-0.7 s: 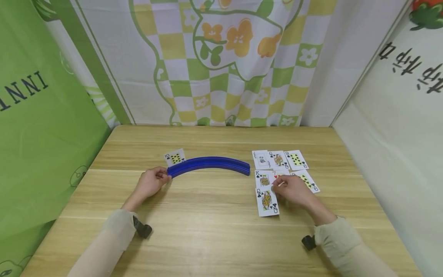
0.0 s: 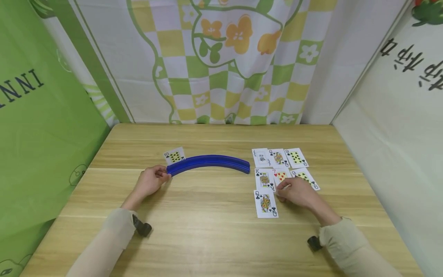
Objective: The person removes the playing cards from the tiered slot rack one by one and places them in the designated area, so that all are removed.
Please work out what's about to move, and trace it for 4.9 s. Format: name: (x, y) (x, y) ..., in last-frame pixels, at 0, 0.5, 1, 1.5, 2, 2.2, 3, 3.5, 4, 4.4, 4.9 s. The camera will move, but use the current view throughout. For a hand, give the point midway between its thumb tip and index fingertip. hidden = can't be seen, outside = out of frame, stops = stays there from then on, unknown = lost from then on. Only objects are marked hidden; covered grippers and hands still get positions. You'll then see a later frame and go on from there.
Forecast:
right hand: (278, 190) (275, 184) (269, 178) (258, 171) (245, 165) (240, 163) (224, 159) (216, 156) (211, 154) (206, 153) (198, 152)

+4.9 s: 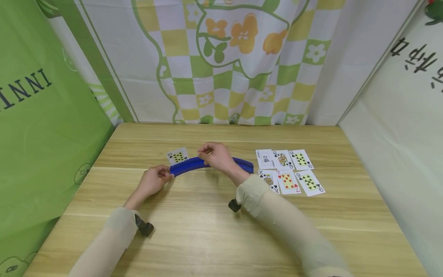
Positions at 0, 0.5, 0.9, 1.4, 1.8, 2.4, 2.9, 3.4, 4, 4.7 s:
ten of spades playing card: (179, 158) (179, 158) (179, 158) (179, 158) (179, 157) (185, 159) (193, 162) (203, 163) (214, 165) (226, 171)
right hand: (201, 153) (196, 152) (193, 151) (189, 149) (188, 149) (192, 148) (200, 151) (210, 152) (222, 155) (234, 160)

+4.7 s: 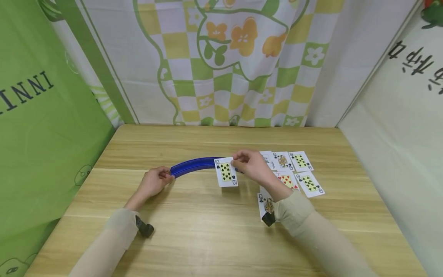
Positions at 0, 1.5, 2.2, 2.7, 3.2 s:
ten of spades playing card: (226, 172) (257, 181) (270, 187) (279, 193) (288, 199)
right hand: (234, 161) (266, 170) (279, 175) (287, 179) (295, 185)

